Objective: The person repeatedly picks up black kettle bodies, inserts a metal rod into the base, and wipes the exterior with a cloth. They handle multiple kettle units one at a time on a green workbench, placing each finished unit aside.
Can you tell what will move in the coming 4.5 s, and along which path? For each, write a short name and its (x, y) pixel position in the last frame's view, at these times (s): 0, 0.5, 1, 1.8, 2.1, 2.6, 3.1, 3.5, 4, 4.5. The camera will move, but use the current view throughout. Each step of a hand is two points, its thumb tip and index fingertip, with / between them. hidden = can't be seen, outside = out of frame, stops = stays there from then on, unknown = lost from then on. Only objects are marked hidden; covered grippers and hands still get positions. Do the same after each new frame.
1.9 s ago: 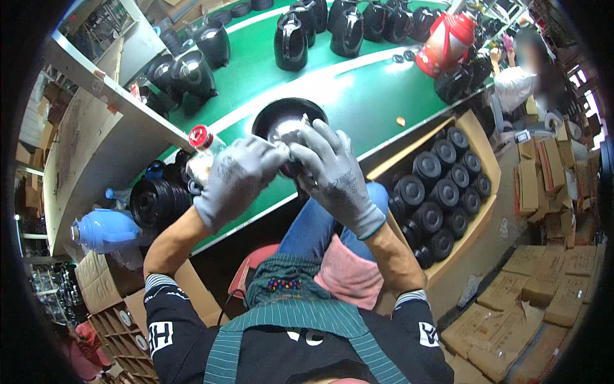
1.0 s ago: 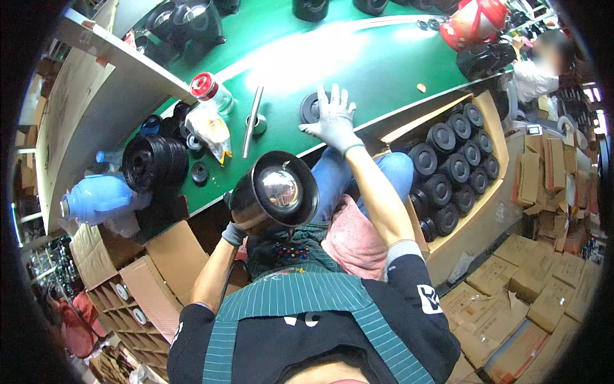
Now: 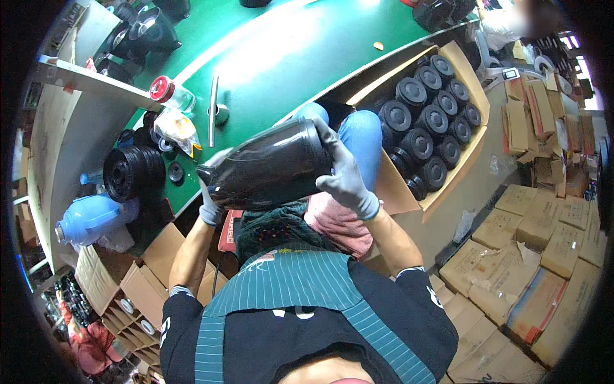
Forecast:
black kettle body: (264, 168) (276, 168) (295, 173) (298, 195) (300, 163) (322, 173) (302, 170) (279, 165) (280, 183) (303, 191)
round black base cap: (319, 154) (329, 150) (360, 171) (360, 203) (368, 158) (383, 160) (366, 166) (341, 162) (339, 183) hidden
left hand: (211, 165)/(234, 155) (237, 173)/(234, 147) (262, 160)/(269, 134) (285, 210)/(303, 176) (262, 158)/(274, 137) (263, 187)/(278, 167) (280, 168)/(286, 150) (243, 156)/(253, 139) (258, 165)/(264, 140) (285, 177)/(310, 135)
right hand: (306, 187)/(310, 121) (333, 130)/(314, 114) (365, 162)/(354, 133) (323, 236)/(333, 171) (378, 172)/(371, 119) (401, 159)/(376, 124) (351, 195)/(354, 125) (356, 185)/(354, 135) (346, 202)/(354, 128) (341, 193)/(331, 162)

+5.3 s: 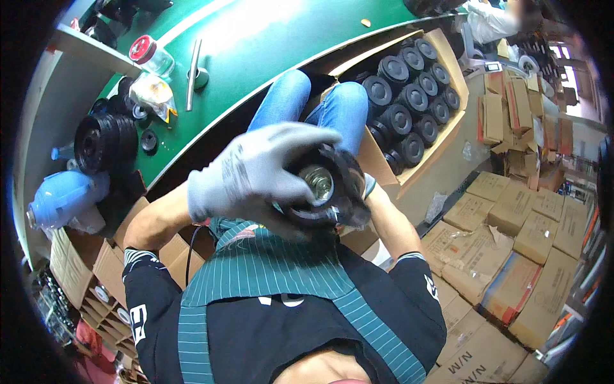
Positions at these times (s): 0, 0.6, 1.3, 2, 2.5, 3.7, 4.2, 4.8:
black kettle body: (324, 187) (290, 127) (297, 143) (302, 168) (295, 172) (295, 172) (295, 172) (316, 85)
round black base cap: hidden (362, 147) (336, 142) (313, 137) (306, 157) (306, 157) (306, 157) (369, 73)
metal T-handle wrench: (195, 76) (195, 76) (195, 76) (195, 76) (308, 132) (316, 155) (266, 57) (218, 70)
left hand: (296, 212)/(329, 158) (249, 126)/(252, 105) (312, 181)/(298, 134) (217, 98)/(203, 79) (299, 135)/(320, 113) (394, 138)/(383, 164) (239, 50)/(252, 56) (253, 120)/(240, 84)
right hand: (309, 187)/(292, 167) (326, 162)/(352, 115) (319, 165)/(343, 133) (304, 151)/(316, 118) (378, 119)/(346, 102) (238, 209)/(258, 197) (312, 190)/(338, 138) (378, 86)/(355, 76)

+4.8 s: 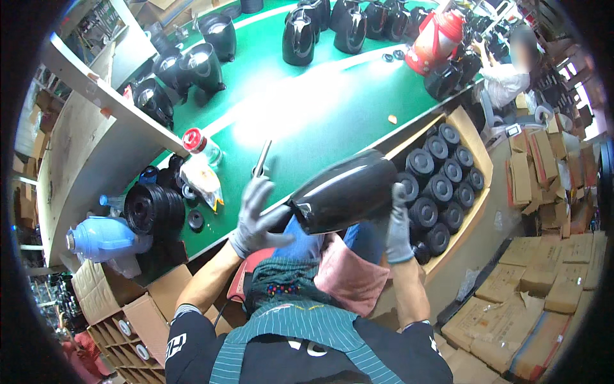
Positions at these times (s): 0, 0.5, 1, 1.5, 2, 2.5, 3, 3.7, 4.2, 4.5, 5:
black kettle body: (343, 192) (256, 62) (272, 57) stops
black kettle body: (219, 38) (219, 38) (220, 37) (225, 18) (330, 208) (292, 219) (286, 218) (302, 249) (318, 243) (323, 242) (301, 264)
round black base cap: hidden hidden hidden hidden hidden hidden (420, 205) (349, 260) (365, 238) (367, 237) (340, 282)
left hand: (288, 223)/(277, 194) (261, 69)/(249, 57) (216, 41)/(215, 32) (204, 43)/(215, 28) (241, 196)/(238, 162) (278, 229)/(282, 209) (271, 229)/(279, 217) (281, 241)/(294, 224) (286, 231)/(295, 212) (287, 238)/(296, 221) (290, 273)/(307, 240)
right hand: (397, 192)/(377, 181) (306, 141)/(317, 122) (306, 146)/(315, 126) (301, 129)/(316, 101) (337, 244)/(352, 223) (375, 245)/(379, 232) (400, 205)/(421, 187) (328, 296)/(346, 250) (367, 240)/(360, 218) (373, 219)/(353, 211) (323, 316)/(327, 272)

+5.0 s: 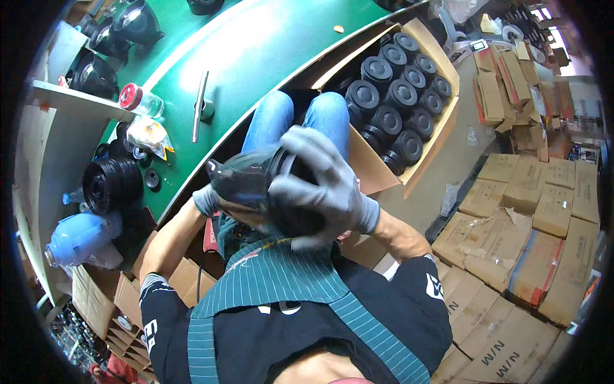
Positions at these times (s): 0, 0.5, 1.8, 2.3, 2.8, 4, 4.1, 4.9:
black kettle body: (259, 187) (255, 162) (271, 164) (259, 173) (262, 166) (304, 163) (307, 163) (316, 173)
round black base cap: (299, 192) (315, 150) (327, 147) (329, 160) (338, 167) hidden hidden hidden
left hand: (254, 204)/(266, 163) (223, 160)/(222, 135) (229, 175)/(241, 152) (231, 152)/(233, 136) (219, 169)/(217, 141) (265, 181)/(269, 117) (271, 190)/(276, 120) (319, 230)/(296, 192)
right hand: (291, 241)/(277, 179) (324, 147)/(307, 128) (337, 131)/(317, 107) (311, 175)/(299, 115) (329, 190)/(328, 115) (324, 160)/(336, 134) (318, 166)/(339, 136) (316, 175)/(339, 138)

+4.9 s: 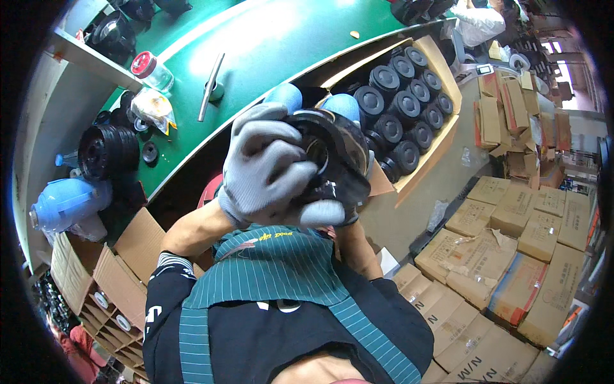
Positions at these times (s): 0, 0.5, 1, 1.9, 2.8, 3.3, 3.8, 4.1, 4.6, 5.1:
black kettle body: (324, 161) (333, 173) (297, 173) (286, 179) stops
round black base cap: hidden hidden (304, 147) (293, 163) stops
metal T-handle wrench: (211, 88) (211, 88) (211, 88) (309, 130) (305, 168) (291, 167) (289, 137) (290, 137) (293, 156) (295, 154)
left hand: (325, 214)/(309, 172) (334, 226)/(336, 176) (241, 141)/(237, 118) (345, 201)/(354, 141) (383, 144)/(385, 164) (282, 120)/(283, 105) (305, 150)/(279, 143) (289, 153)/(269, 151) (281, 140)/(270, 145) (297, 123)/(285, 128)
right hand: (320, 166)/(346, 134) (317, 175)/(345, 148) (293, 157)/(303, 126) (313, 93)/(290, 87) (256, 237)/(266, 222) (344, 87)/(293, 73) (341, 75)/(299, 62) (317, 89)/(294, 86) (319, 143)/(322, 146) (354, 179)/(339, 203)

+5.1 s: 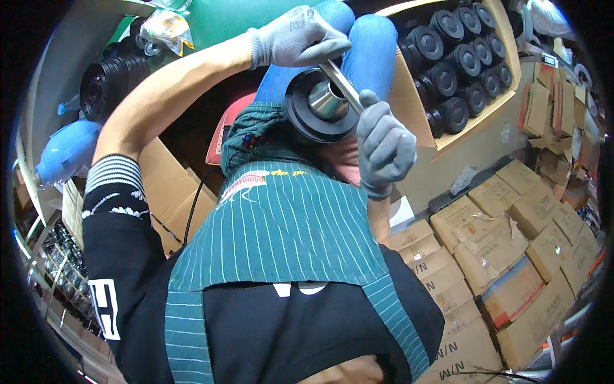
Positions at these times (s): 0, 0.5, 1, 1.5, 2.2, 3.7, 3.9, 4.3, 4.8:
black kettle body: (317, 117) (315, 112) (339, 83) outside hidden hidden hidden hidden hidden
black kettle body: hidden hidden hidden hidden hidden (308, 41) (248, 50) (261, 56) (288, 55)
round black base cap: (322, 105) (323, 87) (374, 61) hidden hidden hidden hidden hidden hidden
round black base cap: hidden hidden hidden hidden hidden hidden hidden (406, 68) (415, 26)
metal T-handle wrench: (336, 86) (253, 1) outside stops
left hand: (342, 48)/(325, 52) (236, 9)/(240, 25) (227, 17)/(210, 2) outside unknown
right hand: (406, 136)/(381, 158) (320, 139)/(325, 92) (356, 116)/(383, 74) outside outside (384, 91)/(381, 66) (427, 51)/(425, 53) (398, 57)/(403, 59) (423, 68)/(436, 54)

